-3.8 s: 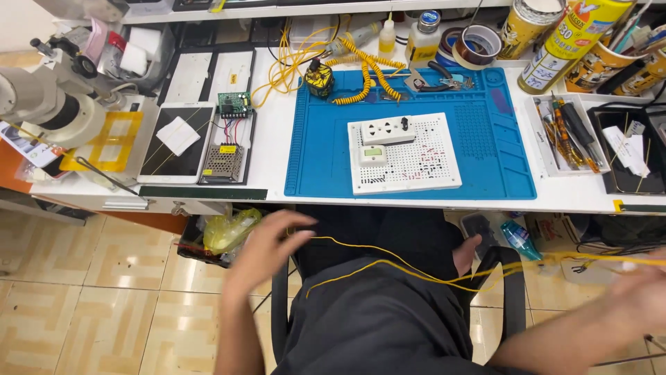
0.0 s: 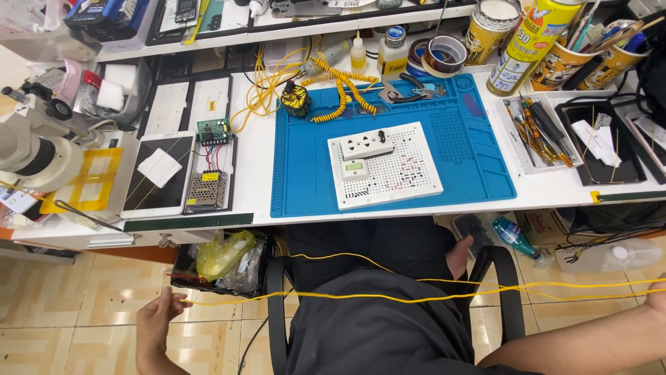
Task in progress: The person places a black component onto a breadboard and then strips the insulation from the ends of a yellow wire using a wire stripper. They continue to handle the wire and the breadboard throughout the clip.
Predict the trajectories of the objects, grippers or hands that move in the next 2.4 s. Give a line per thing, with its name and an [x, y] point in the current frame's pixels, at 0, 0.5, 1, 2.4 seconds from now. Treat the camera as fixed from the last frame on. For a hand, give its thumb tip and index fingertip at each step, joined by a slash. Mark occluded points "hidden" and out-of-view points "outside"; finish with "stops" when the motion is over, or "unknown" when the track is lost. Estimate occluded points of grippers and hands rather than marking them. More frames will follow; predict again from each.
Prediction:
long yellow wires: [416, 299] [410, 263] [423, 235] [375, 271]
left hand: [170, 291]/[183, 302] [335, 238]/[324, 201] [356, 216]/[357, 201] [259, 85]/[262, 85]

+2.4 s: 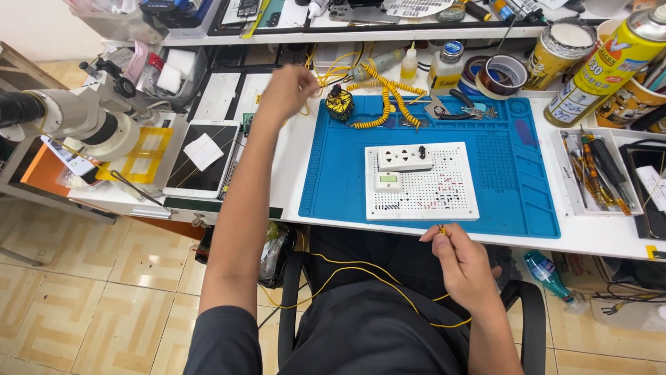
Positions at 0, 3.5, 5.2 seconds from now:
long yellow wires: [401, 289] [446, 312] hidden
left hand: [312, 83]/[314, 84] [373, 311]/[385, 247] unknown
right hand: [440, 239]/[428, 240] [504, 285]/[473, 299] unknown

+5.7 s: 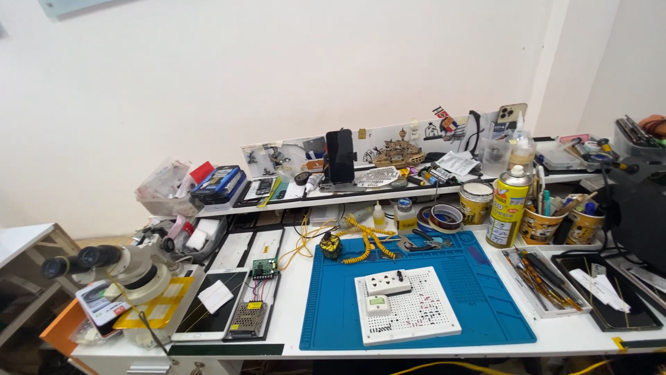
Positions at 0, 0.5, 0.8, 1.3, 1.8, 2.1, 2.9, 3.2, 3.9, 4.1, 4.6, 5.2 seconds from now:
long yellow wires: hidden hidden [437, 369] [413, 373] [392, 367] [391, 371] [383, 374] outside outside outside outside [428, 369]

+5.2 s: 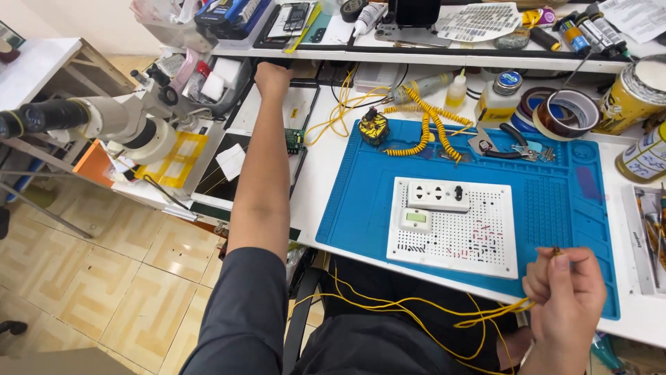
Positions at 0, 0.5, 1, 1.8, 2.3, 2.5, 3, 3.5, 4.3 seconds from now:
long yellow wires: [453, 312] [457, 309] [446, 302] [410, 264] [400, 259] [403, 258] [407, 254] [399, 265] [411, 261]
left hand: [291, 72]/[287, 72] [298, 76]/[287, 69] [296, 71]/[290, 67] [432, 150]/[437, 135] [426, 144]/[432, 136] [432, 154]/[436, 133] [435, 147]/[443, 132] [425, 153]/[429, 149] [418, 150]/[424, 140]
right hand: [560, 256]/[547, 257] [551, 260]/[534, 259] [516, 221]/[518, 240] [440, 151]/[436, 158] [441, 152]/[432, 151] [440, 153]/[434, 155] [449, 150]/[448, 153] [433, 158]/[435, 155] [438, 150]/[435, 150]

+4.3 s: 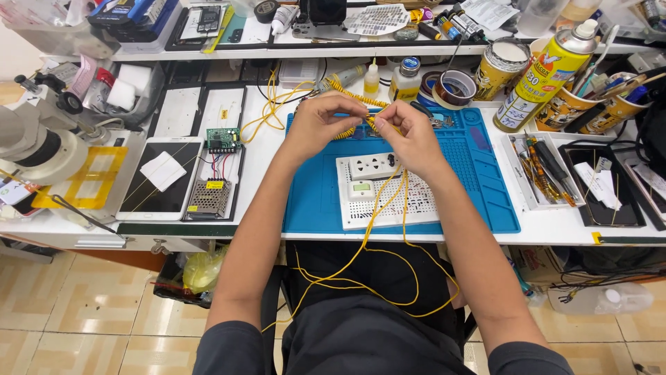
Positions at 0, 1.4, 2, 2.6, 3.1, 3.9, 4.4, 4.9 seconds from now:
left hand: [361, 120]/[365, 109] [362, 102]/[342, 94] [371, 114]/[349, 98] [382, 128]/[368, 108] [367, 116]/[369, 122] [368, 123]/[370, 131] [368, 119]/[371, 119] [375, 125]/[377, 127]
right hand: [376, 118]/[374, 118] [367, 130]/[371, 134] [368, 135]/[361, 123] [399, 105]/[393, 104] [394, 107]/[391, 109] [376, 135]/[373, 131] [382, 130]/[381, 128] [375, 131]/[370, 121]

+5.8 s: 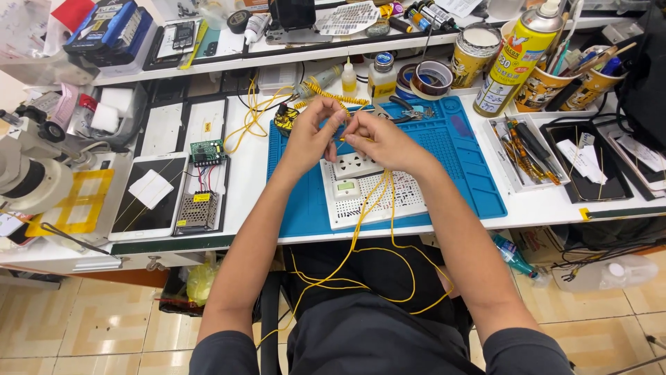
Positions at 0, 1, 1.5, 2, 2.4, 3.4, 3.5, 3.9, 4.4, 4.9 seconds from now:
long yellow wires: [362, 217] [361, 202] [365, 202] [363, 206] [360, 209] [364, 204] [363, 203] [365, 207] [364, 213] [360, 209]
right hand: [348, 138]/[345, 137] [372, 94]/[368, 97] [346, 132]/[344, 128] [360, 116]/[357, 121] [361, 111]/[359, 115] [368, 101]/[361, 107] [369, 100]/[363, 106] [370, 108]/[365, 114] [348, 137]/[343, 130] [374, 99]/[367, 97]

